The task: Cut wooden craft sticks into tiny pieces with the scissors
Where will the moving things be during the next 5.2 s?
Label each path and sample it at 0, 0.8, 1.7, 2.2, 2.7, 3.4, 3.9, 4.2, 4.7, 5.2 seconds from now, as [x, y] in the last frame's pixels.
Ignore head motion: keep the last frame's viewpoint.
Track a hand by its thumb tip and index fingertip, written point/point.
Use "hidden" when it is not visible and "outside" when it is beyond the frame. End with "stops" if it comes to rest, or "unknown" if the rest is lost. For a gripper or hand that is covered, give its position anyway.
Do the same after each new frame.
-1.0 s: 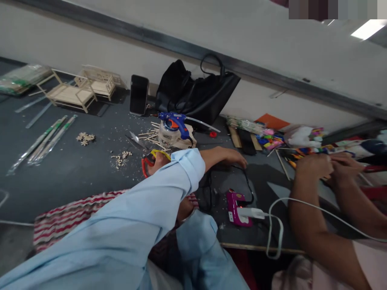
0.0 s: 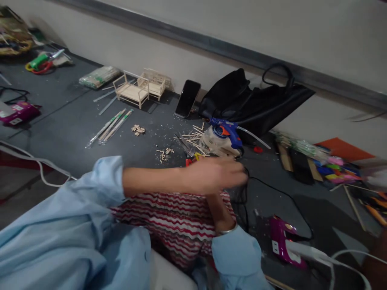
scissors with red and yellow handles: [190, 157] [192, 161] [192, 159] [194, 160] [194, 164] [187, 163] [187, 165] [192, 167] [188, 169] [187, 169]
short thin wooden stick: hidden hidden [179, 156] [182, 149] [177, 146] [176, 148] [176, 150] [178, 150] [180, 151] [179, 153]
left hand: [232, 178]/[231, 184] [169, 153]/[173, 155] [179, 156]/[179, 158] [181, 149]/[182, 147] [178, 147]/[176, 146] [177, 151]/[174, 146] [179, 152]/[173, 147] [178, 146]/[175, 145] [181, 152]/[180, 150] [180, 151]/[178, 152]
right hand: [187, 159]/[191, 156] [190, 164]/[193, 163] [193, 164]/[193, 161] [193, 163]/[193, 162] [192, 168]/[192, 163] [189, 168]/[191, 165] [188, 170]/[190, 167] [189, 174]/[190, 169] [188, 174]/[189, 170] [188, 176]/[187, 168]

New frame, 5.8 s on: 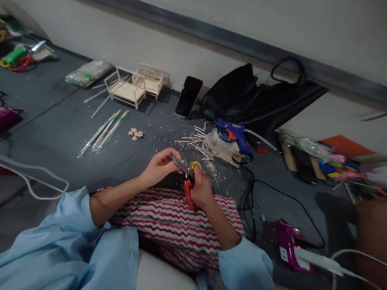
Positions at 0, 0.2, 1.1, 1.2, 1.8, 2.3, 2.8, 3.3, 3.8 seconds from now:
scissors with red and yellow handles: [188, 176] [189, 175] [188, 174] [189, 175] [211, 164] [238, 166] [229, 164] [206, 169] [193, 173]
left hand: [183, 161]/[181, 161] [183, 162]/[182, 163] [181, 163]/[179, 168] [181, 163]/[179, 168] [178, 157]/[175, 159] [171, 160]/[176, 160] [210, 161]/[210, 166] [181, 156]/[177, 153] [180, 152]/[175, 150]
right hand: [188, 182]/[191, 177] [189, 181]/[192, 175] [190, 181]/[189, 174] [190, 181]/[189, 174] [204, 169]/[203, 165] [219, 168]/[219, 162] [215, 169]/[214, 162] [199, 170]/[198, 167] [193, 176]/[196, 176]

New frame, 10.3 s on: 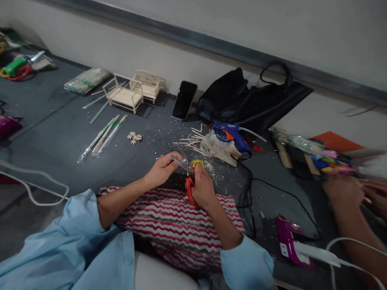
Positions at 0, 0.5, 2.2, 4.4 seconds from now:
scissors with red and yellow handles: [190, 173] [188, 173] [185, 189] [209, 179]
short thin wooden stick: [181, 160] [176, 160] [170, 172] hidden
left hand: [182, 161]/[181, 164] [182, 160]/[175, 163] [174, 174]/[173, 181] [141, 141]/[142, 145]
right hand: [191, 180]/[189, 171] [188, 179]/[189, 173] [191, 203]/[193, 205] [196, 186]/[194, 185]

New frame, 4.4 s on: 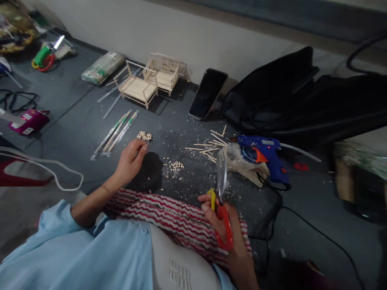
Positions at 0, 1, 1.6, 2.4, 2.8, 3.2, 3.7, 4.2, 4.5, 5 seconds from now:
scissors with red and yellow handles: [219, 201] [222, 194] [222, 193] [203, 200] [196, 195] [196, 198] [193, 201] stops
short thin wooden stick: hidden hidden [203, 149] [180, 170] [182, 173] [181, 177] [181, 179] stops
left hand: [146, 148]/[148, 150] [207, 154]/[202, 156] [198, 156]/[196, 156] [178, 172]/[182, 171] [181, 178]/[186, 179] [181, 180]/[185, 180] [181, 181]/[185, 184] [181, 184]/[183, 190] [181, 183]/[182, 188] [181, 184]/[184, 187]
right hand: [202, 206]/[200, 202] [207, 200]/[205, 198] [207, 199]/[206, 196] [202, 203]/[200, 195] [199, 202]/[200, 192] [198, 207]/[196, 196] [192, 210]/[193, 202] stops

